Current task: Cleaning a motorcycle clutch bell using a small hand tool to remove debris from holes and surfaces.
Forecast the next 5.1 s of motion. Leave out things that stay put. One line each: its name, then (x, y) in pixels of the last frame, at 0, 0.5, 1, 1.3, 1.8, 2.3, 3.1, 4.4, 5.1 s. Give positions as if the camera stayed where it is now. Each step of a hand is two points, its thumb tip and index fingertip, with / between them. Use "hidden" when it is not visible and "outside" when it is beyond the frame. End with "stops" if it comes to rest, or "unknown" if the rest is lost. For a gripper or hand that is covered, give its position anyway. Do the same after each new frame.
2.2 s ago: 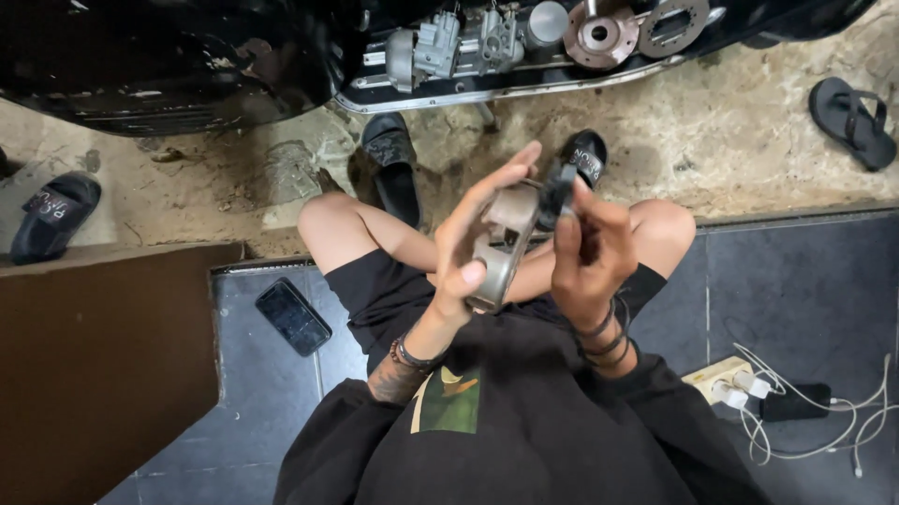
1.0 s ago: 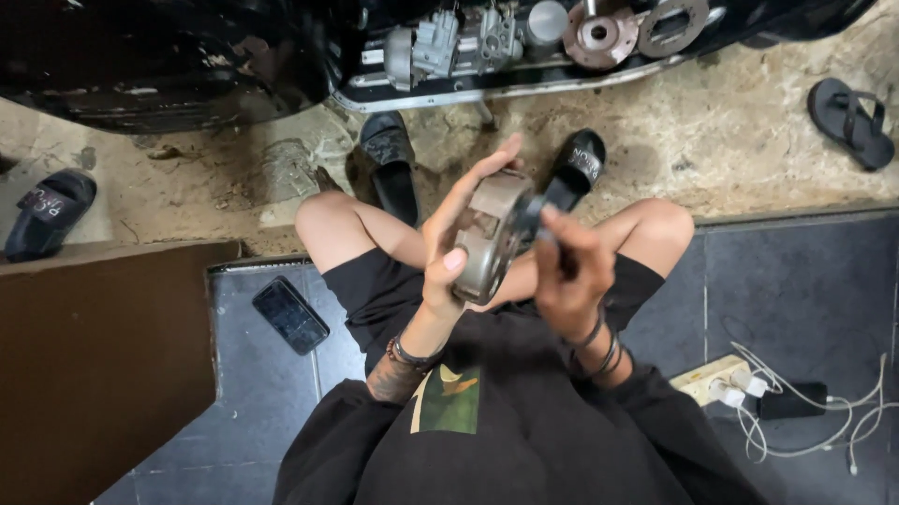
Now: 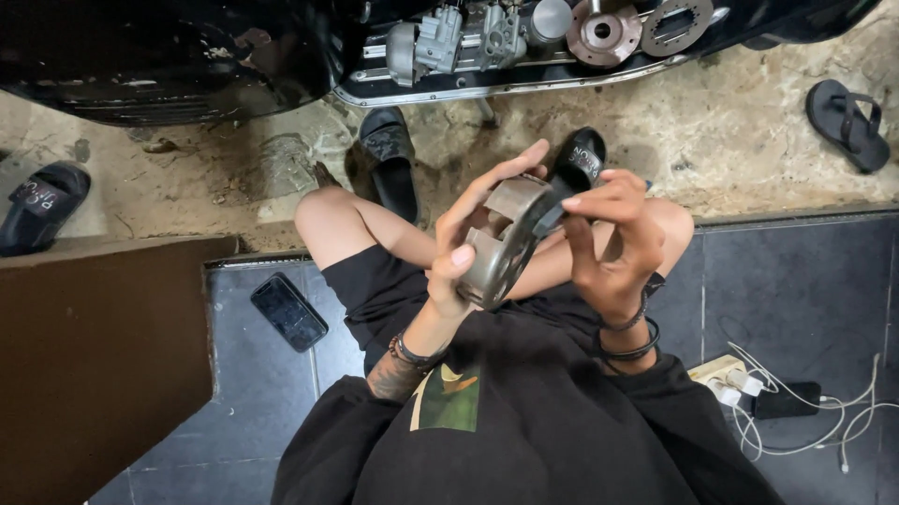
round metal clutch bell with holes: (506, 241) (507, 242) (508, 242) (496, 230) (500, 232) (480, 222) (484, 221) (486, 228) (488, 213)
small dark brush with blue handle: (558, 213) (567, 233) (552, 230) (527, 240) (536, 231) (515, 264) (520, 266) (558, 232) (525, 256)
left hand: (470, 256)/(526, 159) (480, 254)/(531, 158) (482, 256)/(530, 156) (471, 236)/(514, 147) (471, 237)/(512, 145) (454, 226)/(491, 134) (456, 224)/(491, 133) (442, 238)/(487, 132) (461, 250)/(491, 135)
right hand: (568, 199)/(570, 195) (542, 243)/(538, 250) (548, 247)/(558, 217) (535, 257)/(539, 229) (538, 250)/(542, 219) (515, 269)/(516, 244) (519, 271)/(518, 250) (554, 242)/(561, 217) (525, 279)/(532, 250)

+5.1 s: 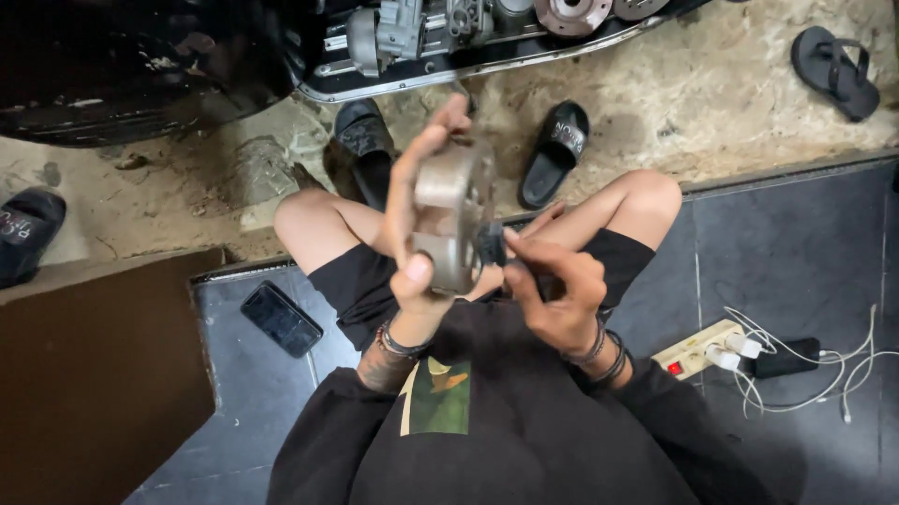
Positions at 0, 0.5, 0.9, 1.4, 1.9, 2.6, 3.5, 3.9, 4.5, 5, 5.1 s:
round metal clutch bell with holes: (452, 217) (464, 228) (496, 229) (509, 187) (590, 232) (614, 214) (618, 202) (620, 209) (614, 214) (625, 224) (626, 221)
small dark brush with blue handle: (506, 250) (529, 243) (552, 240) (640, 209) (704, 209) (703, 222) (688, 218) (695, 202) (705, 202) (696, 216) (691, 223)
left hand: (426, 259)/(448, 134) (417, 278)/(462, 151) (441, 275)/(503, 162) (454, 159)/(533, 124) (553, 215)/(596, 153) (566, 216)/(625, 144) (575, 205)/(621, 132) (578, 227)/(626, 143) (561, 247)/(625, 154) (584, 257)/(641, 169) (588, 255)/(645, 166)
right hand: (509, 274)/(512, 244) (522, 252)/(531, 236) (544, 243)/(555, 240) (617, 216)/(619, 205) (650, 224)/(658, 206) (625, 232)/(658, 217) (602, 226)/(640, 218) (615, 221)/(655, 206) (635, 228)/(665, 202) (628, 237)/(659, 218) (617, 244)/(651, 221)

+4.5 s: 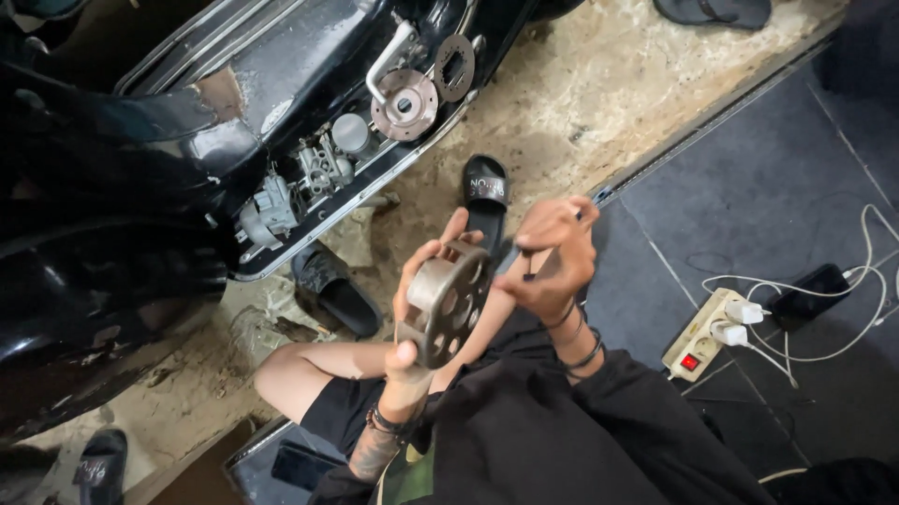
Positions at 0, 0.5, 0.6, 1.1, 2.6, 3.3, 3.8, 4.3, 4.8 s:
round metal clutch bell with holes: (448, 302) (457, 310) (449, 312) (443, 316) (438, 322) (448, 337) (439, 331) (429, 331) (409, 323)
small dark brush with blue handle: (538, 236) (539, 250) (535, 261) (531, 246) (509, 273) (534, 258) (519, 264) (505, 268) (468, 268)
left hand: (409, 361)/(438, 242) (424, 365)/(456, 248) (419, 368)/(452, 250) (415, 373)/(441, 259) (449, 372)/(446, 268) (425, 397)/(455, 279) (419, 388)/(439, 269) (406, 391)/(429, 271) (401, 381)/(408, 259)
right hand: (482, 296)/(511, 247) (481, 306)/(515, 262) (471, 319)/(506, 271) (468, 304)/(505, 261) (465, 327)/(492, 282) (491, 302)/(514, 268) (468, 311)/(496, 276) (459, 326)/(485, 284) (472, 277)/(469, 256)

